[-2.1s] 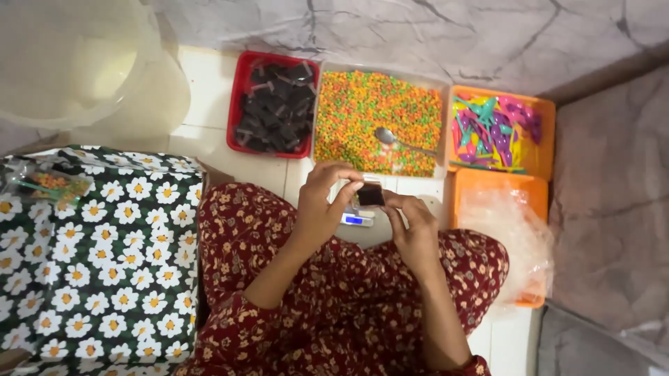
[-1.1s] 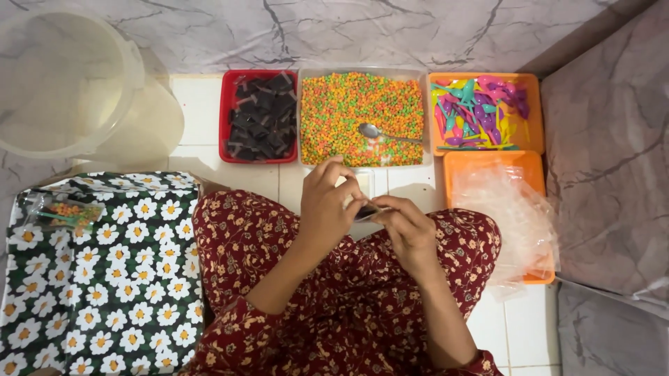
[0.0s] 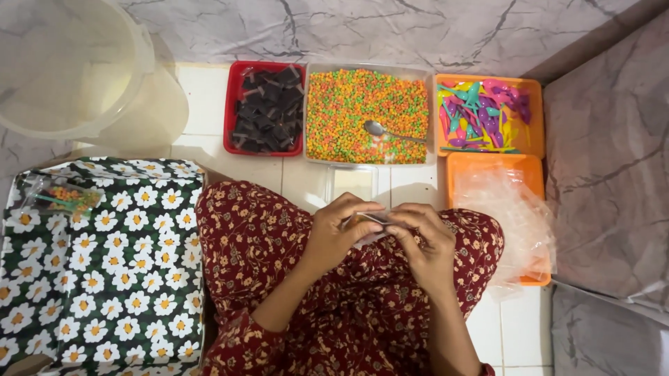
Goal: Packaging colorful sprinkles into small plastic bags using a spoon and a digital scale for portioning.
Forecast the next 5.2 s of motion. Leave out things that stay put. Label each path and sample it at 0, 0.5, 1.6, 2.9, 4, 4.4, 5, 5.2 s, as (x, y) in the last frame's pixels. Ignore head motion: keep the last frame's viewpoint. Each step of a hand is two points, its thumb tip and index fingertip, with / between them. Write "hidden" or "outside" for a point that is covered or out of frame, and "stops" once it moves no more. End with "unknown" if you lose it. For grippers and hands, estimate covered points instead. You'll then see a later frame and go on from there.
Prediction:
small clear plastic bag: (373, 226) (365, 236) (379, 253) (382, 250) (385, 234) (390, 232) stops
dark chocolate sachet: (369, 221) (364, 233) (387, 248) (385, 246) (391, 234) (398, 234) stops
left hand: (378, 226)/(379, 206) (356, 218)/(367, 209) (382, 243)/(381, 225) (382, 241)/(375, 214) (390, 227)/(383, 207) (390, 232)/(382, 204) stops
right hand: (390, 226)/(391, 218) (382, 234)/(371, 230) (394, 244)/(411, 235) (390, 239)/(422, 228) (402, 229)/(447, 197) stops

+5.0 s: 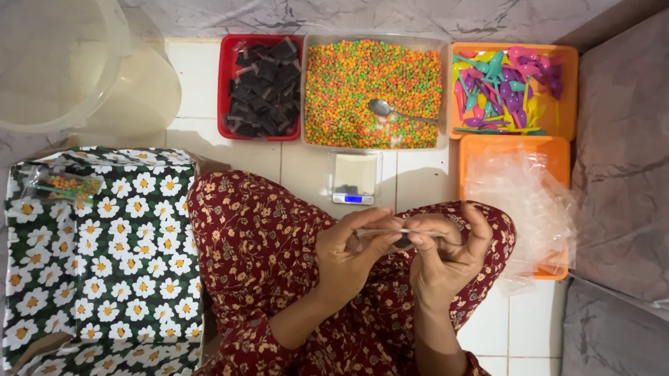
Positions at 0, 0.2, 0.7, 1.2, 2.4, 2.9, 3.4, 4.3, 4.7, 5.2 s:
small clear plastic bag: (397, 238) (398, 238) (397, 233) (390, 217) (42, 261) (59, 236) (57, 220) (64, 199) (87, 193) (87, 193)
dark chocolate sachet: (401, 240) (402, 240) hidden hidden (35, 261) hidden hidden hidden hidden hidden
left hand: (396, 240)/(386, 208) (398, 240)/(386, 206) (400, 239)/(378, 198) (393, 222)/(384, 191) (25, 267)/(16, 272) (87, 240)/(33, 263) (86, 229)/(48, 238) (77, 216)/(45, 223) (206, 180)/(160, 170) (324, 195)/(321, 169)
right hand: (413, 235)/(469, 204) (413, 234)/(467, 208) (412, 232)/(467, 205) (404, 216)/(463, 194) unknown

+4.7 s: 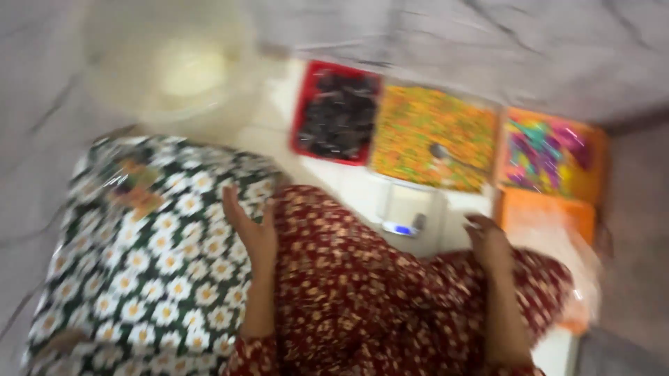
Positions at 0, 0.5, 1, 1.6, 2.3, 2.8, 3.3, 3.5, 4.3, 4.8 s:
small clear plastic bag: hidden hidden hidden hidden (507, 240) (487, 259) (472, 257) (475, 245) (470, 252) (480, 203)
left hand: (271, 201)/(232, 186) (375, 230)/(377, 204) (369, 227)/(368, 208) (369, 229)/(370, 209) (517, 239)/(512, 204) (481, 256)/(478, 227) (460, 251)/(466, 230) (451, 260)/(471, 226) (469, 271)/(477, 246) (496, 227)/(487, 194)
right hand: (469, 229)/(469, 220) (581, 251)/(592, 239) (562, 230)/(583, 225) (602, 225)/(605, 220) (478, 263)/(489, 252) (506, 246)/(510, 235) (501, 250)/(497, 252) (506, 255)/(513, 261) (492, 268)/(498, 271) (548, 181)/(548, 175)

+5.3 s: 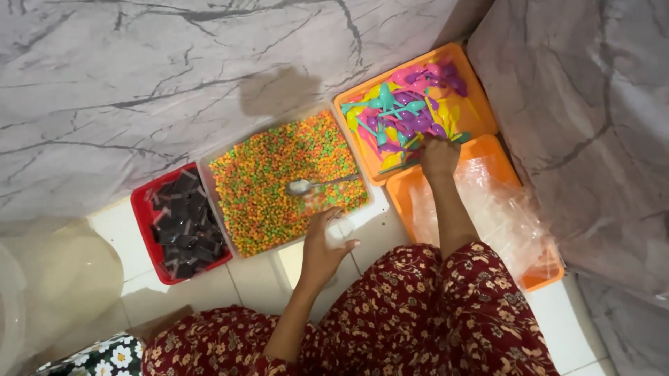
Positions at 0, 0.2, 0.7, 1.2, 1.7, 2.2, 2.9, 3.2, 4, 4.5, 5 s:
small clear plastic bag: (339, 232) (350, 222) (332, 258) (301, 318) (270, 298) (256, 289) (247, 289) (242, 255) (227, 250) (240, 258) (267, 222)
small purple plastic spoon: hidden hidden (347, 259) (298, 317) (270, 303) (256, 292) (246, 294) (241, 257) (228, 252) (244, 261) hidden
metal spoon: (319, 184) (319, 184) (319, 184) (319, 184) (323, 190) (320, 186) (302, 204) (309, 185) (327, 195) (308, 195) (270, 208)
left hand: (362, 246)/(341, 209) (367, 237)/(351, 201) (342, 281)/(333, 241) (327, 324)/(310, 281) (292, 306)/(268, 282) (276, 290)/(255, 266) (266, 292)/(241, 268) (264, 260)/(228, 232) (252, 245)/(214, 232) (264, 260)/(226, 238) (288, 227)/(253, 200)
right hand: (423, 147)/(423, 148) (422, 153)/(419, 150) (376, 245)/(374, 249) (295, 304)/(292, 312) (356, 194)/(350, 192) (347, 196)/(354, 198) (303, 196)/(298, 196) (326, 165)/(322, 163) (326, 178)/(323, 170) (321, 179)/(336, 164) (269, 209)/(255, 199)

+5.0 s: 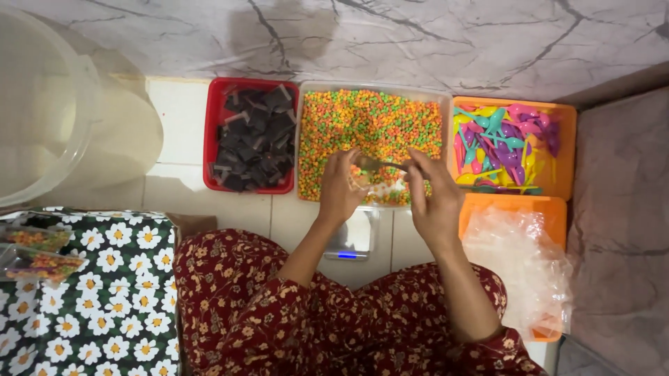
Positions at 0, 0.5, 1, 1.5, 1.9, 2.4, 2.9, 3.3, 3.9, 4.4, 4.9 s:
small clear plastic bag: (359, 175) (328, 193) (332, 187) (356, 172) (341, 166) (353, 175) (361, 209) (380, 224) (355, 255) (364, 227) (357, 228)
small purple plastic spoon: hidden hidden hidden hidden hidden hidden hidden (364, 263) (342, 293) (357, 241) (351, 237)
metal spoon: (385, 164) (404, 110) (380, 157) (389, 159) (419, 159) (405, 167) stops
left hand: (373, 189)/(358, 149) (346, 203)/(327, 164) (348, 205)/(329, 163) (369, 187)/(356, 147) (367, 182)/(346, 144) (365, 186)/(362, 157) (346, 230)/(370, 154) (355, 235)/(361, 192) (337, 242)/(349, 234) (289, 243)/(284, 223) (296, 244)/(295, 228)
right hand: (412, 165)/(409, 149) (435, 127)/(429, 117) (414, 146)/(413, 139) (416, 152)/(414, 135) (444, 158)/(442, 150) (405, 171)/(410, 149) (371, 215)/(369, 205) (409, 224)/(411, 219) (374, 265)/(373, 256) (392, 235)/(393, 232) (395, 232)/(405, 220)

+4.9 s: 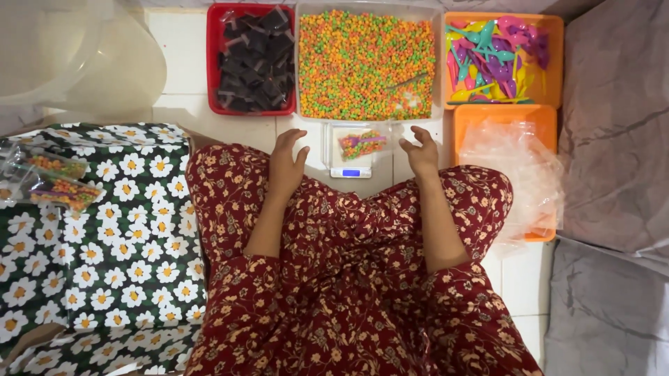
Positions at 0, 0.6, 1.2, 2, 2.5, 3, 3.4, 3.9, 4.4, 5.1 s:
small clear plastic bag: (365, 143) (365, 143) (365, 143) (360, 129) (310, 89) (314, 93) (340, 120) (377, 142) (386, 146) (375, 152)
small purple plastic spoon: (362, 142) (362, 142) (362, 142) (358, 128) (307, 87) hidden hidden hidden hidden hidden
dark chocolate sachet: hidden hidden hidden hidden hidden (248, 62) (333, 99) (386, 130) (390, 145) (375, 155)
left hand: (308, 149)/(306, 134) (307, 146)/(308, 135) (311, 150)/(312, 138) (256, 81)/(253, 73) (246, 65)/(247, 60) (257, 49)/(257, 52) (325, 91)/(326, 88) (377, 118)/(379, 115) (383, 139)/(377, 137) (386, 152)/(375, 120)
right hand: (401, 144)/(410, 134) (418, 130)/(431, 120) (393, 144)/(404, 136) (386, 135)/(389, 134) (331, 90)/(333, 84) (336, 93)/(332, 86) (354, 117)/(354, 111) (394, 147)/(397, 146) (408, 146)/(403, 150) (398, 156)/(388, 163)

